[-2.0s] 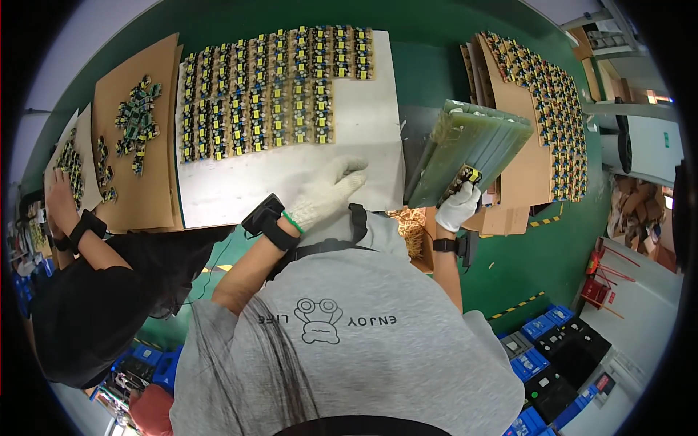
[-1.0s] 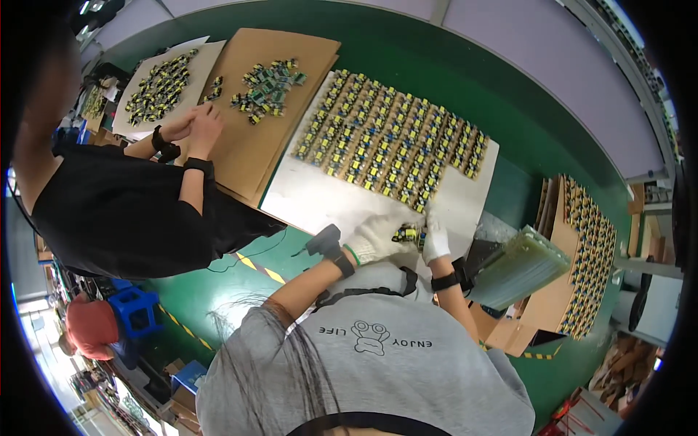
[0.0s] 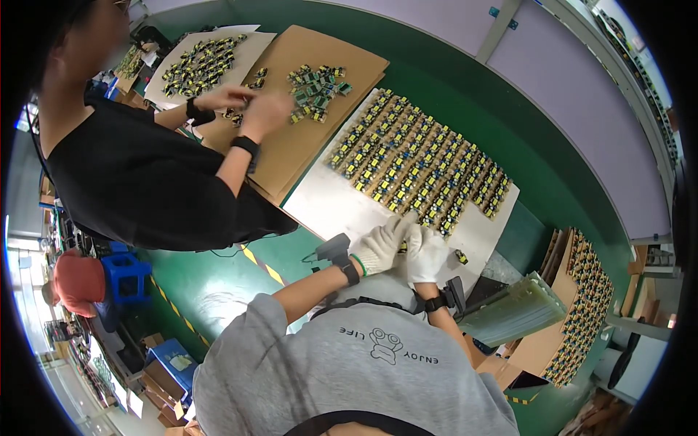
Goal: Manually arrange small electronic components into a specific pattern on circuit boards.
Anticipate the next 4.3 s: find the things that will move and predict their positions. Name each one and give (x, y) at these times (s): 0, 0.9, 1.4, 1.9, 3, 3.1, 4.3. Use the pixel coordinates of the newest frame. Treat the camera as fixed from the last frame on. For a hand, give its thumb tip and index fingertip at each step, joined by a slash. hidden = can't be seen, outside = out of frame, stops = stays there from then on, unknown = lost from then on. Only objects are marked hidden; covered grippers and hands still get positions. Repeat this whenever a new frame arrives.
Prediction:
circuit board strip with yellow components: (453, 214) (453, 214) (453, 214) (453, 214) (469, 264) (475, 271) (507, 324)
small single circuit board: hidden hidden (383, 241) (323, 189) (329, 184) stops
small single circuit board: (461, 257) (464, 257) (427, 251) (359, 226) (352, 218) stops
left hand: (394, 239)/(401, 215) (403, 256)/(407, 220) (383, 248)/(384, 231) (334, 196)/(316, 180) (334, 220)/(314, 200) (335, 221)/(317, 200) (403, 240)/(394, 211)
right hand: (416, 228)/(420, 230) (457, 251)/(474, 247) (416, 255)/(430, 248) (356, 232)/(363, 219) (470, 261)/(468, 261) (475, 272)/(472, 273) (505, 327)/(503, 328)

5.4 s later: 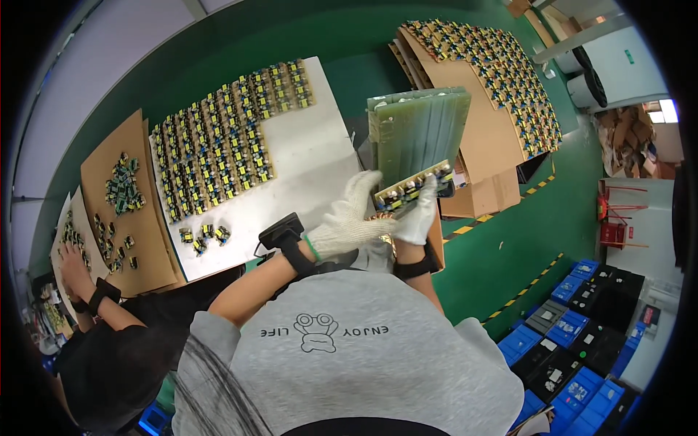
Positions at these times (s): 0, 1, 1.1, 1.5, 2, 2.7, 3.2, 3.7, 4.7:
circuit board strip with yellow components: (413, 187) (426, 175) (427, 175) (411, 183) (429, 166) (427, 162) (417, 168) (428, 190) (324, 208)
left hand: (388, 216)/(377, 175) (336, 198)/(317, 174) (334, 199)/(315, 176) (329, 197)/(314, 176) (314, 193)/(300, 175) (322, 190)/(310, 174) (321, 192)/(311, 179) (405, 213)/(398, 206) (329, 222)/(312, 193)
right hand: (427, 180)/(420, 173) (434, 176)/(435, 175) (436, 178)/(436, 177) (422, 187)/(424, 185) (438, 169)/(440, 169) (442, 164)/(439, 163) (431, 168)/(433, 163) (456, 180)/(435, 173) (345, 179)/(339, 181)

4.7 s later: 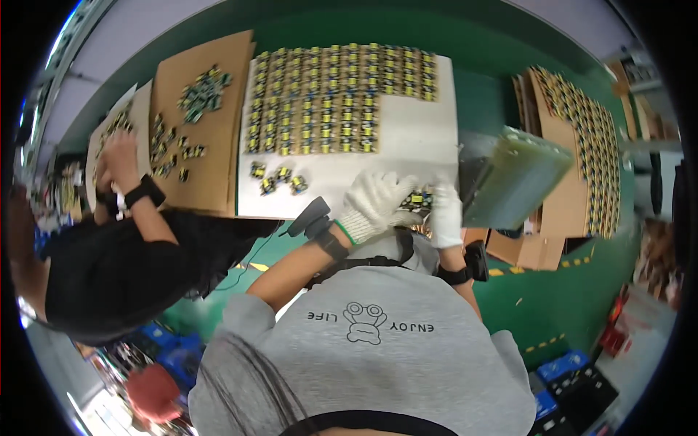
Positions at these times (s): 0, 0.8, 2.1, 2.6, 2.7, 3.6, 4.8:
circuit board strip with yellow components: (417, 202) (338, 187) (377, 185) hidden hidden hidden hidden
circuit board strip with yellow components: (369, 123) (369, 123) (369, 123) (369, 123) (369, 123) (365, 125) (511, 204)
left hand: (416, 217)/(413, 184) (342, 200)/(324, 178) (380, 201)/(355, 162) (362, 199)/(349, 172) (355, 197)/(351, 175) (351, 200)/(346, 178) (384, 181)/(377, 153)
right hand: (443, 183)/(433, 183) (339, 163)/(349, 156) (373, 164)/(372, 178) (400, 180)/(418, 158) (386, 198)/(404, 165) (363, 122)/(382, 118) (511, 207)/(510, 209)

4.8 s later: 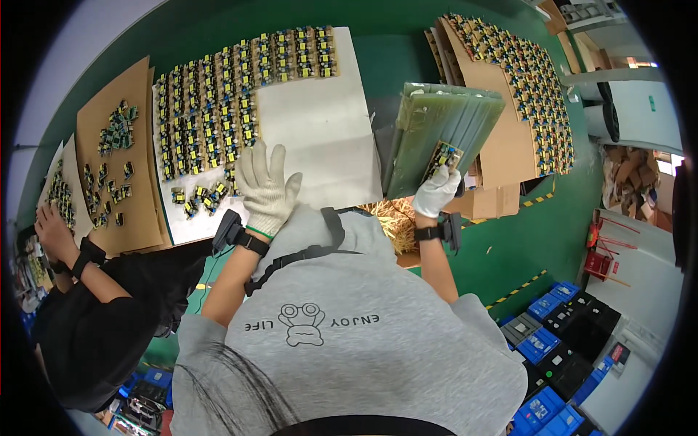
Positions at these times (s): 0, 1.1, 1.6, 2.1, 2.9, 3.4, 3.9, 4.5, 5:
circuit board strip with yellow components: (442, 163) (394, 181) (441, 166) (443, 157) (429, 165) (311, 175) (252, 184) (249, 187) (247, 200)
small single circuit board: hidden hidden hidden hidden hidden hidden hidden (303, 161) (316, 147)
left hand: (296, 175)/(280, 149) (364, 160)/(369, 163) (361, 189)/(355, 175) (352, 172)/(347, 166) (361, 182)/(354, 180) (317, 166)/(318, 166) (242, 175)/(254, 173) (238, 173)/(256, 166) (239, 179)/(255, 183)
right hand: (444, 167)/(445, 169) (406, 184)/(400, 172) (427, 162)/(436, 164) (441, 161)/(451, 156) (436, 165)/(451, 156) (350, 149)/(353, 163) (287, 152)/(299, 152) (280, 161)/(276, 164) (258, 183)/(268, 185)

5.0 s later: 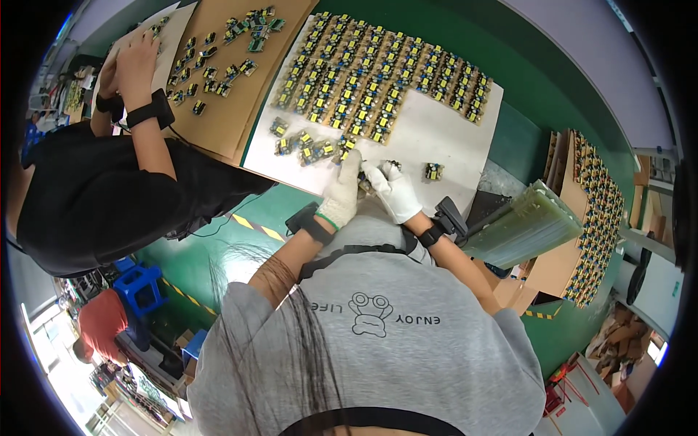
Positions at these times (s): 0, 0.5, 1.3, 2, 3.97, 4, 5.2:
circuit board strip with yellow components: (387, 114) (387, 114) (387, 114) (393, 113) (492, 252) (488, 253) (503, 250)
small single circuit board: (433, 171) (433, 171) (396, 166) (405, 155) stops
left hand: (353, 152)/(362, 164) (362, 187)/(361, 181) (347, 198)/(330, 168) (358, 185)/(337, 155) (356, 176)/(366, 157) (356, 176)/(366, 159) (375, 169)/(376, 151)
right hand: (369, 167)/(370, 173) (395, 192)/(396, 193) (385, 177)/(397, 161) (384, 108)/(395, 111) (487, 257)/(504, 247) (482, 261)/(499, 250) (501, 252)/(501, 252)

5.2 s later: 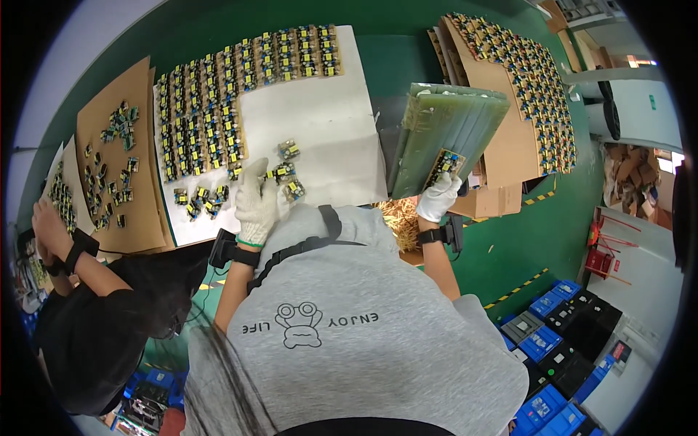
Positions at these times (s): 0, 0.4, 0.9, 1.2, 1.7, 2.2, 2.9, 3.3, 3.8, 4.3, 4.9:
circuit board strip with yellow components: (443, 171) (441, 182) (387, 182) (385, 192) (446, 165) (450, 162) (440, 168) (350, 198) (291, 176) (274, 155) (285, 155)
left hand: (269, 180)/(262, 164) (304, 177)/(294, 152) (362, 198)/(360, 181) (369, 201)/(379, 150) (339, 175)/(325, 122) (341, 183)/(327, 137) (342, 195)/(328, 155) (347, 200)/(352, 167) (292, 183)/(281, 165) (290, 158)/(273, 145) (287, 162)/(266, 125)
right hand: (446, 174)/(447, 174) (451, 192)/(450, 182) (431, 191)/(458, 176) (390, 199)/(394, 189) (438, 168)/(446, 167) (454, 167)/(452, 165) (446, 174)/(445, 168) (367, 172)/(357, 153) (314, 150)/(315, 136) (307, 125)/(308, 130) (282, 131)/(289, 141)

